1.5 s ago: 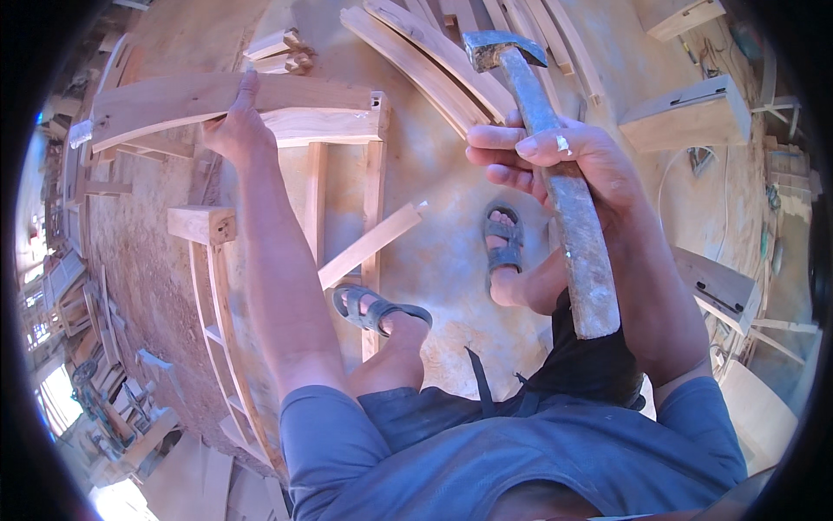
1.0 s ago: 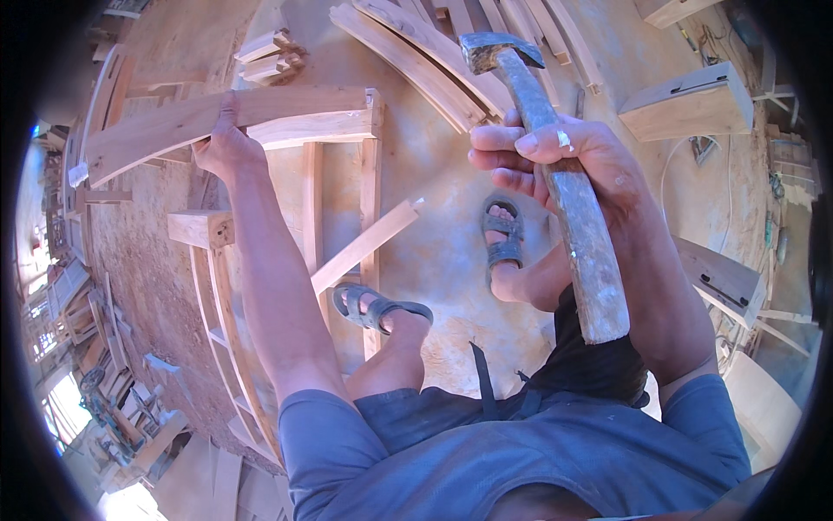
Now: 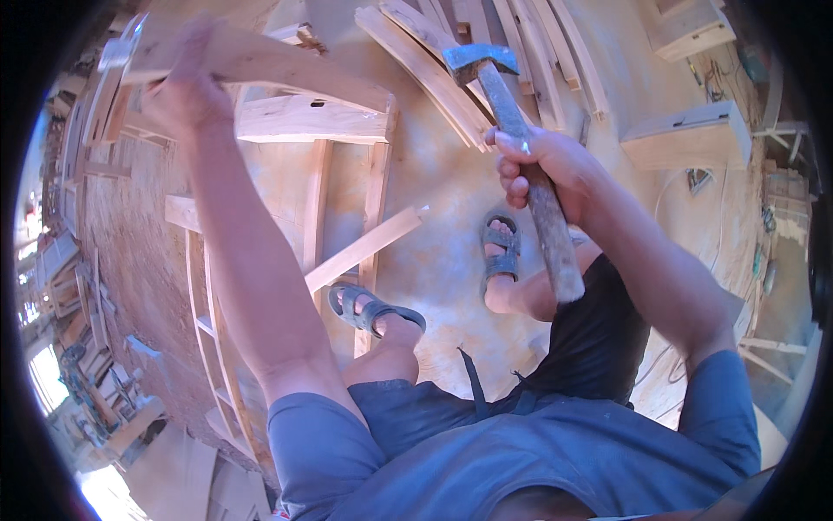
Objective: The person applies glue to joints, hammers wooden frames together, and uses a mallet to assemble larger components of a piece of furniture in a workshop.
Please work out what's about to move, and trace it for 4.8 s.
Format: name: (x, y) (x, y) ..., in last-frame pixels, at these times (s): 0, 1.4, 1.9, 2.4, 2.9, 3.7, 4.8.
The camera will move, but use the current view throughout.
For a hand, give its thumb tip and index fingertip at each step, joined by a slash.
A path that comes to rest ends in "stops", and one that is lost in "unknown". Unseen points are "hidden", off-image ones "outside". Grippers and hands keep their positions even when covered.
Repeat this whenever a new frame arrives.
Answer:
hammer with wooden handle: (519, 150) hidden hidden hidden hidden (596, 201) (574, 257)
wide curved wooden rail: (247, 60) outside (344, 43) (336, 52) (350, 47) outside outside
grooved curved wooden rail: (364, 247) (364, 247) (364, 247) (364, 247) (364, 247) (364, 247) (270, 296)
left hand: (207, 24)/(181, 21) outside outside outside outside (327, 168)/(306, 139) (225, 290)/(225, 269)

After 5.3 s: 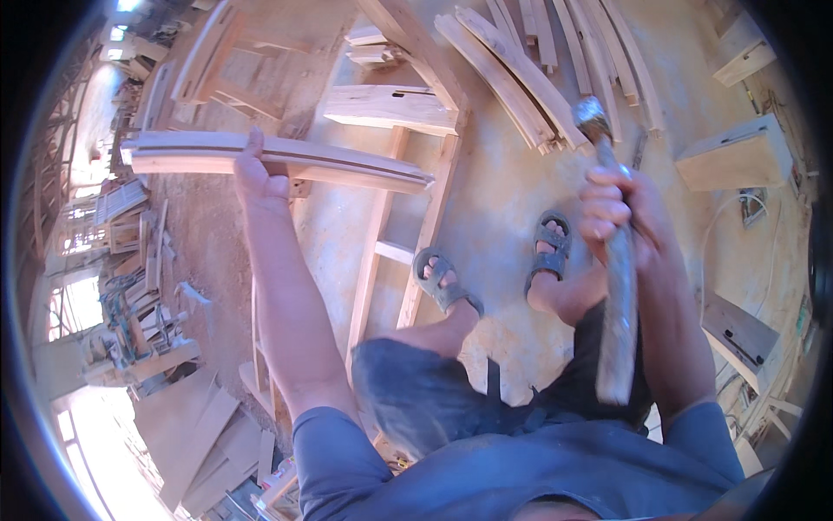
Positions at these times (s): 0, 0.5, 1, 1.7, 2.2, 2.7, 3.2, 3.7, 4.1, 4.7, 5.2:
hammer with wooden handle: (614, 228) (582, 235) (566, 281) (441, 283) (223, 216) (185, 96) hidden hidden hidden hidden hidden
grooved curved wooden rail: (276, 156) (355, 131) (362, 114) (320, 115) (319, 107) (324, 68) (357, 25) (361, 32) (367, 38) (357, 43) (358, 45)
left hand: (250, 128)/(254, 128) (354, 125)/(365, 127) (376, 161)/(380, 153) (341, 141)/(353, 142) (310, 103)/(337, 115) (316, 52)/(336, 61) (340, 8)/(351, 10) (343, 12)/(361, 18) (352, 17)/(368, 24) (351, 24)/(363, 26) (351, 25)/(365, 28)
right hand: (596, 167)/(617, 185) (549, 159)/(558, 161) (554, 252)/(563, 249) (375, 276)/(415, 268) (201, 242)/(225, 227) (180, 99)/(176, 95) outside unknown

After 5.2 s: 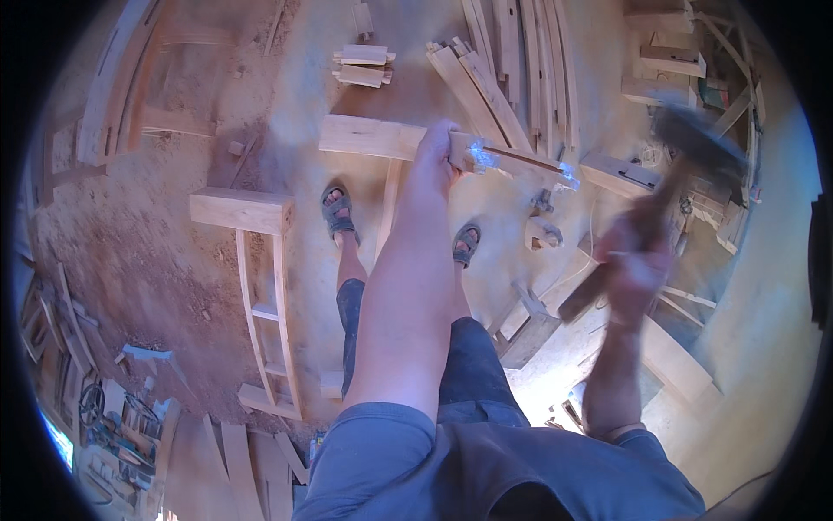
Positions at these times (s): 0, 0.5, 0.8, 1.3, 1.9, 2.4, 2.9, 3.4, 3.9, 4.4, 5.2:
hammer with wooden handle: (648, 219) (569, 212) (518, 200) (511, 207) (493, 331) (510, 277) (525, 225) (525, 225) (525, 225) (525, 225) hidden
grooved curved wooden rail: (462, 151) (462, 143) (456, 150) (448, 142) (381, 142) (394, 142) stops
left hand: (455, 126)/(462, 128) (457, 124)/(462, 127) (453, 120)/(458, 122) (449, 122)/(455, 124) (374, 111)/(393, 130) (300, 264)/(302, 270) (283, 368)/(273, 363) (463, 421)/(431, 385) (638, 492)/(638, 441) (642, 466)/(662, 429) (677, 469)/(657, 376)
right hand: (622, 229)/(629, 213) (539, 233)/(556, 219) (520, 231)/(535, 212) (507, 245)/(525, 229) (481, 328)/(485, 325) (511, 322)/(512, 313) (422, 411)/(419, 412) (473, 416)/(470, 414) (564, 447)/(561, 442) (619, 454)/(620, 440) (703, 426)/(695, 424)

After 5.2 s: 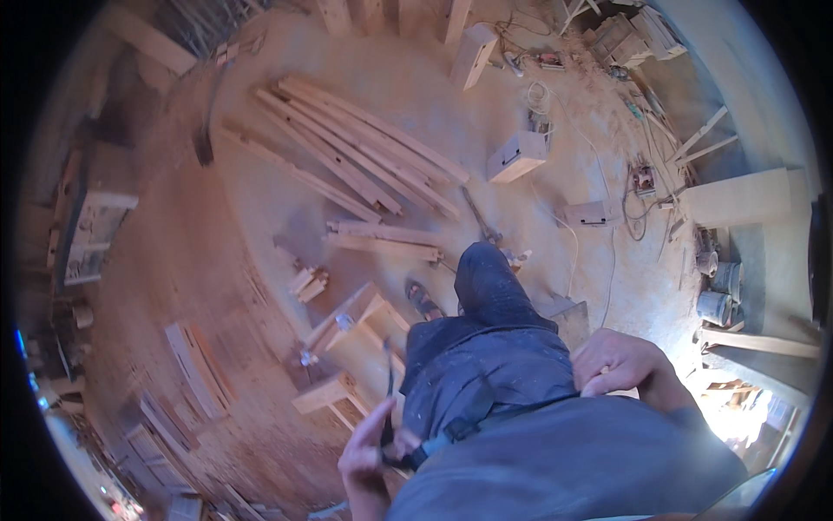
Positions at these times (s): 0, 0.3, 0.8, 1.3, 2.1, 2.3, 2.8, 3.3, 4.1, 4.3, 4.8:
left hand: (376, 454)/(395, 396) (371, 394)/(372, 370) (382, 251)/(369, 254) (372, 139)/(370, 142) (448, 84)/(439, 84) (461, 54)/(453, 62) outside/(432, 6) outside outside outside outside
right hand: (587, 392)/(593, 388) (573, 218)/(572, 229) (549, 164)/(548, 167) (602, 186)/(601, 191) (630, 127)/(627, 125) (603, 114)/(600, 115) (558, 2)/(557, 4) (541, 1)/(543, 2) outside outside outside

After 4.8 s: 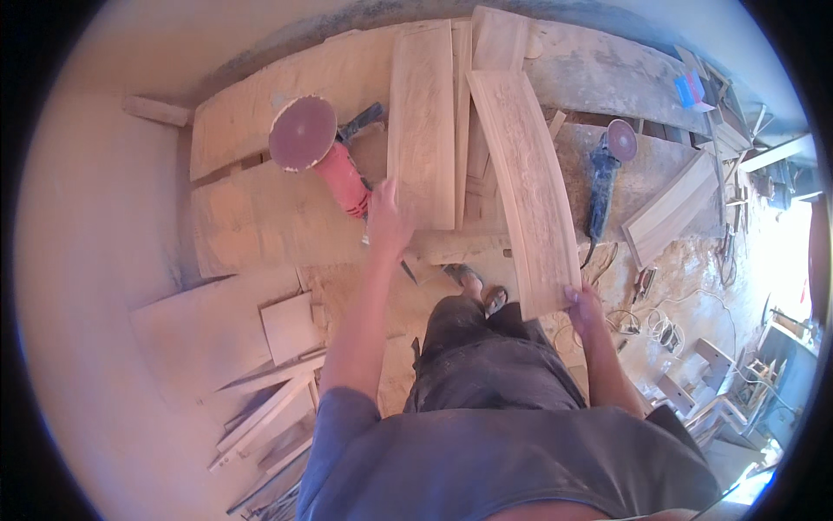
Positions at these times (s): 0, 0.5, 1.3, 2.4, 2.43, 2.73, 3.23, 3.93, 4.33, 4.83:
long carved wooden panel: (531, 182) (550, 202) (534, 194) (539, 455) (533, 458) (503, 496) outside outside outside outside
carved wooden panel: (422, 126) (419, 130) (431, 181) (540, 271) (540, 265) (570, 285) (590, 398) (529, 516) outside outside
left hand: (402, 208)/(383, 185) (417, 165)/(414, 162) (419, 251)/(425, 229) (447, 305)/(472, 293) (443, 298)/(472, 286) (513, 327)/(538, 307) (565, 432)/(570, 417) outside outside outside
right hand: (566, 288)/(562, 274) (559, 296)/(556, 279) (522, 318)/(529, 296) (438, 429)/(469, 417) (435, 427)/(465, 418) (421, 457)/(437, 453) (379, 475)/(384, 471) outside outside outside

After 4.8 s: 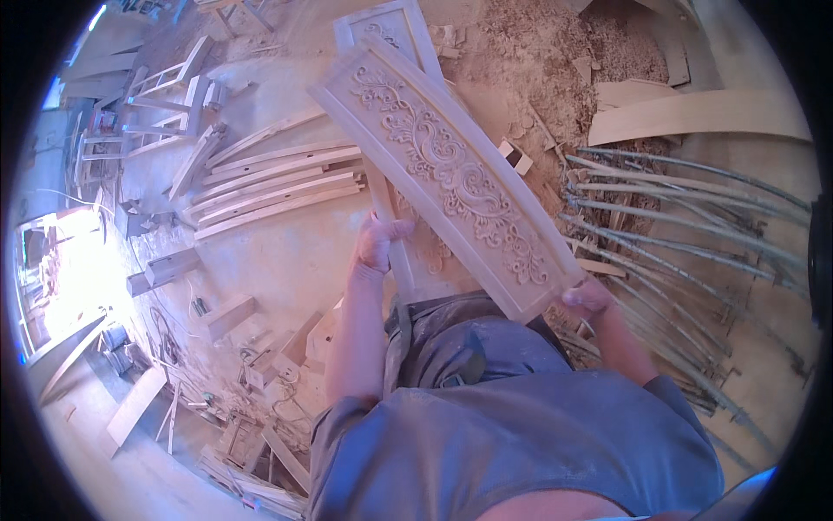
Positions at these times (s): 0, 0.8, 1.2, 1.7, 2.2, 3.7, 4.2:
long carved wooden panel: (449, 176) outside outside (226, 9) (182, 26) (115, 90) (113, 93)
carved wooden panel: (406, 195) (297, 153) (284, 211) (288, 164) (219, 110) (219, 44) (215, 45)
left hand: (405, 224)/(405, 199) (315, 163)/(319, 161) (295, 214)/(301, 216) (292, 159)/(291, 169) (215, 101)/(230, 107) (215, 35)/(226, 40) (212, 35)/(222, 40)
right hand: (568, 290)/(545, 258) outside outside (227, 6)/(227, 5) (182, 19)/(183, 20) (117, 88)/(114, 89) (116, 90)/(114, 92)

